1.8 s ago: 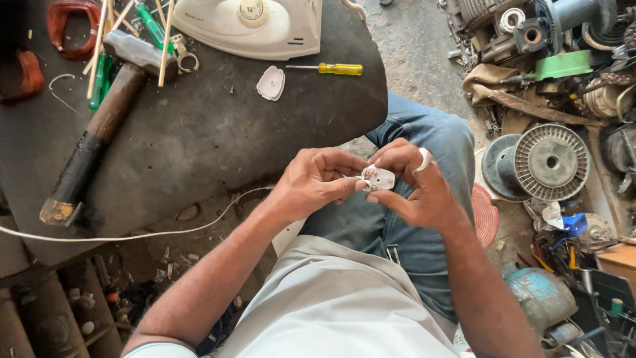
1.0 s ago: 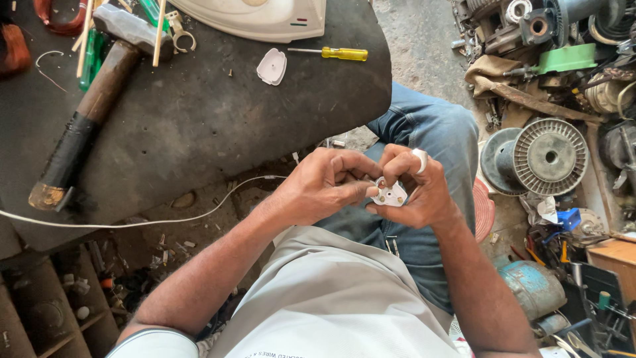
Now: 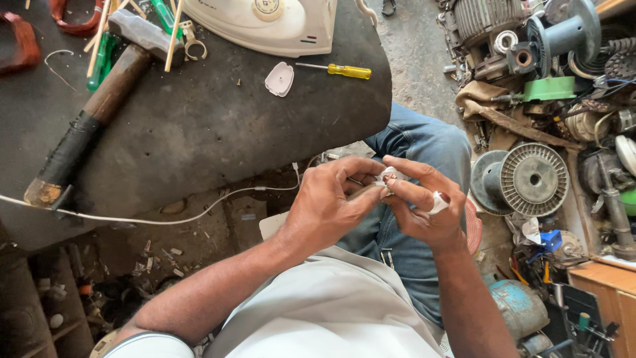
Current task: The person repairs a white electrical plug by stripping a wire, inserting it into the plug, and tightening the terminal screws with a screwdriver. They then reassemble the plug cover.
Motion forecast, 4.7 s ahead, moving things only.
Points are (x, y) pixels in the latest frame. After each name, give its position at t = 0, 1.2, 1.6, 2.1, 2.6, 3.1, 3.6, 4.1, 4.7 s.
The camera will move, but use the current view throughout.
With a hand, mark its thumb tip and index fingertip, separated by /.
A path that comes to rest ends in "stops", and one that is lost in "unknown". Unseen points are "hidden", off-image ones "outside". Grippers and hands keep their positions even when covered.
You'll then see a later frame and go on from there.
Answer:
white three-pin plug body: (389, 180) (396, 180) (398, 182) (381, 162) (329, 111) (329, 110) (326, 111) (323, 111) (314, 105)
white plug cover: (279, 80) (279, 80) (279, 80) (279, 80) (279, 80) (279, 80) (279, 80) (277, 63) (350, 92)
left hand: (383, 188)/(381, 170) (391, 191)/(388, 170) (392, 195)/(389, 173) (364, 174)/(364, 154) (317, 119)/(316, 109) (316, 116)/(318, 108) (313, 118)/(315, 109) (311, 117)/(312, 110) (301, 111)/(301, 103)
right hand: (379, 190)/(388, 181) (389, 198)/(423, 179) (387, 200)/(430, 173) (387, 183)/(380, 141) (330, 120)/(327, 97) (328, 111)/(324, 99) (343, 89)/(335, 69) (287, 82)/(265, 54) (356, 101)/(350, 78)

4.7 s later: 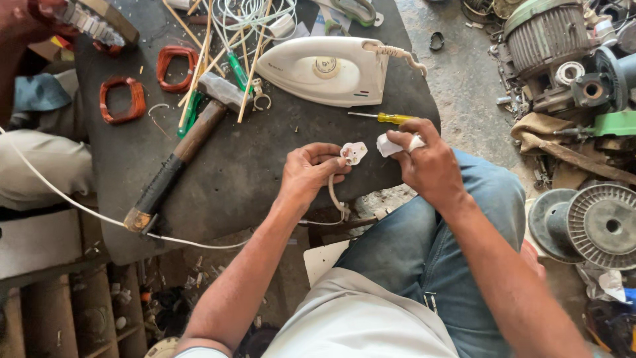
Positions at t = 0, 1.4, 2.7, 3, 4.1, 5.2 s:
white three-pin plug body: (354, 153) (350, 160) (348, 161) stops
white plug cover: (389, 145) (357, 163) (352, 169) hidden hidden hidden
left hand: (341, 159)/(341, 150) (342, 166)/(342, 153) (340, 176)/(342, 164) (350, 177)/(344, 164) (351, 170)/(343, 165) (359, 172)/(344, 167)
right hand: (394, 153)/(389, 134) (360, 172)/(347, 152) (362, 162)/(361, 157) (361, 159)/(356, 153) (356, 163)/(350, 153) (393, 132)/(401, 122)

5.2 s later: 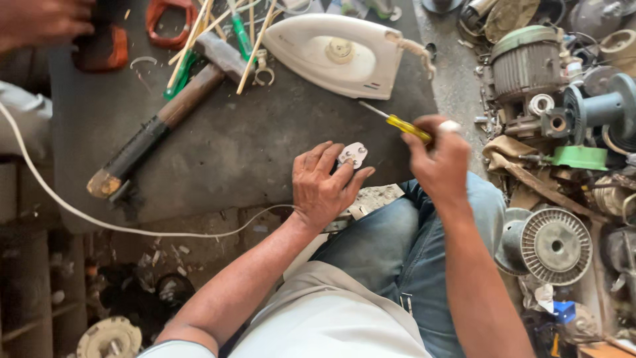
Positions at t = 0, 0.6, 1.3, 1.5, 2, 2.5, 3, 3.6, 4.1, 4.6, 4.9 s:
yellow-handled screwdriver: (399, 123) (377, 172) (379, 161) (367, 150) (374, 150) (377, 146) (373, 148) (368, 158) (364, 167) (369, 171) (373, 174)
left hand: (368, 169)/(353, 162) (362, 160)/(351, 157) (362, 162)/(349, 159) (362, 161)/(347, 160) (365, 159)/(339, 144) (364, 160)/(339, 145) (364, 160)/(340, 147) (359, 162)/(345, 140) (362, 169)/(348, 132) (361, 166)/(350, 147) (360, 161)/(350, 144)
right hand: (406, 133)/(415, 125) (385, 182)/(390, 175) (380, 162)/(373, 148) (366, 152)/(364, 133) (368, 154)/(369, 125) (368, 145)/(376, 111) (364, 151)/(370, 113) (361, 161)/(358, 149) (384, 188)/(372, 165) (379, 187)/(381, 172) (375, 173)/(372, 158)

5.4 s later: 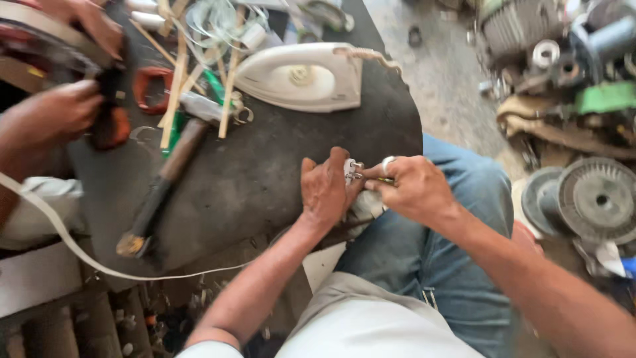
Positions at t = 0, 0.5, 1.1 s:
white three-pin plug body: (352, 171) (361, 194) (397, 222)
yellow-handled screwdriver: (382, 180) (398, 212) (415, 220)
left hand: (364, 170)/(348, 158) (342, 176)/(351, 167) (387, 224)/(389, 199)
right hand: (368, 183)/(357, 169) (378, 215)/(389, 200) (403, 226)/(405, 222)

